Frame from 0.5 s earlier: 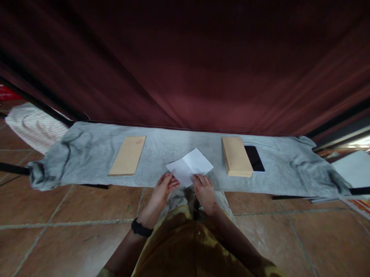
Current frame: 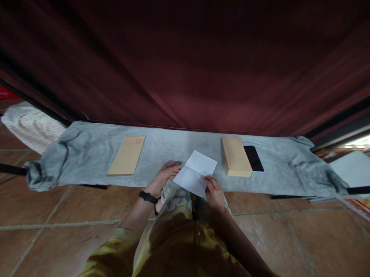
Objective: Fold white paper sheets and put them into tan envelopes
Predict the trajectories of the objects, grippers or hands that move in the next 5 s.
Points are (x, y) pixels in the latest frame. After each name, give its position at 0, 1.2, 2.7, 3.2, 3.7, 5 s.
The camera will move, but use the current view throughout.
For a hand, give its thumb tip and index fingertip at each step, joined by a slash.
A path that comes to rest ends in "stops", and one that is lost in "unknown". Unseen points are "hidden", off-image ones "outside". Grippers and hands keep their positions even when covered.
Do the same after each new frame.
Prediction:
white paper sheet: (195, 172) (185, 166) (186, 156) stops
left hand: (182, 167)/(179, 167) (170, 173)/(173, 169) (174, 162)/(173, 165) (175, 161)/(172, 164) (175, 161)/(171, 163) (184, 160)/(181, 151)
right hand: (209, 188)/(201, 179) (202, 175)/(195, 167) (199, 163)/(198, 158) (200, 163)/(199, 157) (194, 164)/(191, 158) (193, 165)/(191, 158)

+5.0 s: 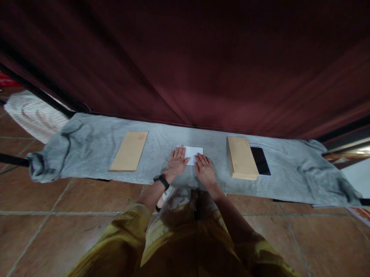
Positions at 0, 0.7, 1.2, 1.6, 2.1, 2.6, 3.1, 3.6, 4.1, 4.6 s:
left hand: (188, 159)/(185, 149) (189, 169)/(191, 159) (190, 173)/(191, 163) (189, 173)/(190, 163) (191, 173)/(191, 163) (190, 172)/(191, 161) (190, 172)/(191, 161) (187, 170)/(188, 160) (186, 169)/(188, 160) (190, 160)/(191, 152)
right hand: (197, 164)/(195, 157) (196, 164)/(195, 157) (193, 165)/(191, 158) (188, 166)/(185, 158) (193, 161)/(191, 154) (198, 159)/(197, 152) (201, 158)/(201, 151) (188, 165)/(187, 158) (193, 161)/(193, 153) (194, 161)/(193, 154)

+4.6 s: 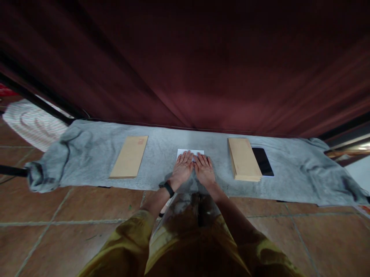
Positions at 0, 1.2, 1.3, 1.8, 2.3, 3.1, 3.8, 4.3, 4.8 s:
left hand: (191, 164)/(192, 155) (184, 167)/(184, 157) (186, 173)/(188, 163) (188, 178)/(190, 168) (185, 179)/(185, 168) (195, 179)/(197, 169) (186, 179)/(188, 168) stops
right hand: (195, 164)/(194, 157) (199, 164)/(198, 156) (198, 166)/(197, 158) (191, 176)/(190, 167) (197, 177)/(195, 168) (201, 177)/(198, 167) (196, 177)/(194, 168) (193, 177)/(191, 169) (199, 177)/(197, 169)

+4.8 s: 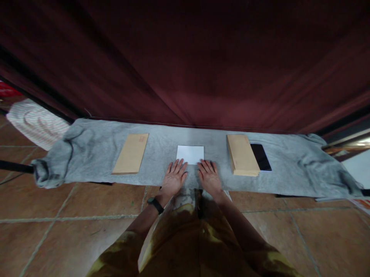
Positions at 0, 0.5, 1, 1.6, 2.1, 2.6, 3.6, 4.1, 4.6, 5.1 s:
white paper sheet: (190, 155) (190, 155) (190, 154) (190, 155) (191, 156) (198, 155) stops
left hand: (186, 174)/(187, 164) (191, 173)/(193, 164) (196, 174)/(197, 165) unknown
right hand: (199, 172)/(197, 165) (202, 172)/(200, 164) (203, 169)/(201, 162) (202, 150)/(201, 146) (202, 152)/(201, 151) (205, 160)/(207, 162) (200, 177)/(197, 168) stops

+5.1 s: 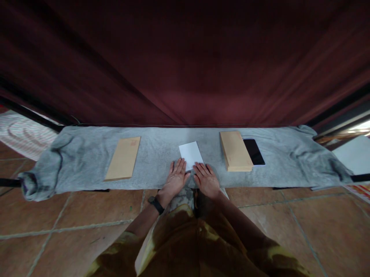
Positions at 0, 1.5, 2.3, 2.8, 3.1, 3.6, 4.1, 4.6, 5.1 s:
left hand: (189, 174)/(186, 163) (190, 181)/(188, 169) (191, 181)/(190, 168) (192, 180)/(190, 168) (191, 180)/(190, 168) (192, 180)/(190, 168) (200, 177)/(200, 167) (202, 171)/(202, 161) (203, 163)/(201, 153)
right hand: (195, 177)/(193, 168) (185, 164)/(182, 159) (190, 153)/(189, 146) (195, 167)/(192, 159) (195, 178)/(193, 168) (201, 176)/(198, 167) stops

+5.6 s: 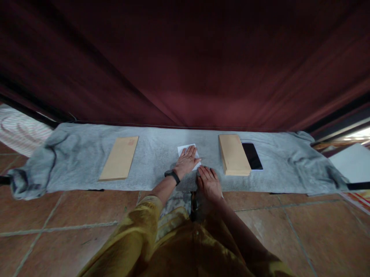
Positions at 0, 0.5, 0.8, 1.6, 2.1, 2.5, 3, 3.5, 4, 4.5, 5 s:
white paper sheet: (189, 156) (190, 157) (190, 157) (190, 157) (190, 157) (192, 153) (194, 160) (192, 166) (193, 161) (197, 163) (196, 164)
left hand: (199, 160)/(197, 149) (192, 158)/(188, 148) (190, 161)/(186, 151) (182, 168)/(181, 160) (186, 166)/(185, 169) (184, 166)/(185, 169) (184, 178)/(189, 176) (180, 183)/(186, 180) (183, 176)/(189, 173) (185, 176)/(190, 174) (180, 179)/(187, 175)
right hand: (200, 178)/(197, 169) (200, 178)/(198, 169) (200, 178)/(198, 169) (200, 179)/(197, 169) (200, 178)/(197, 169) (198, 171)/(194, 166) (194, 169)/(193, 172) (200, 180)/(194, 180) (198, 179)/(197, 165) (209, 174)/(201, 163) (206, 175)/(198, 167)

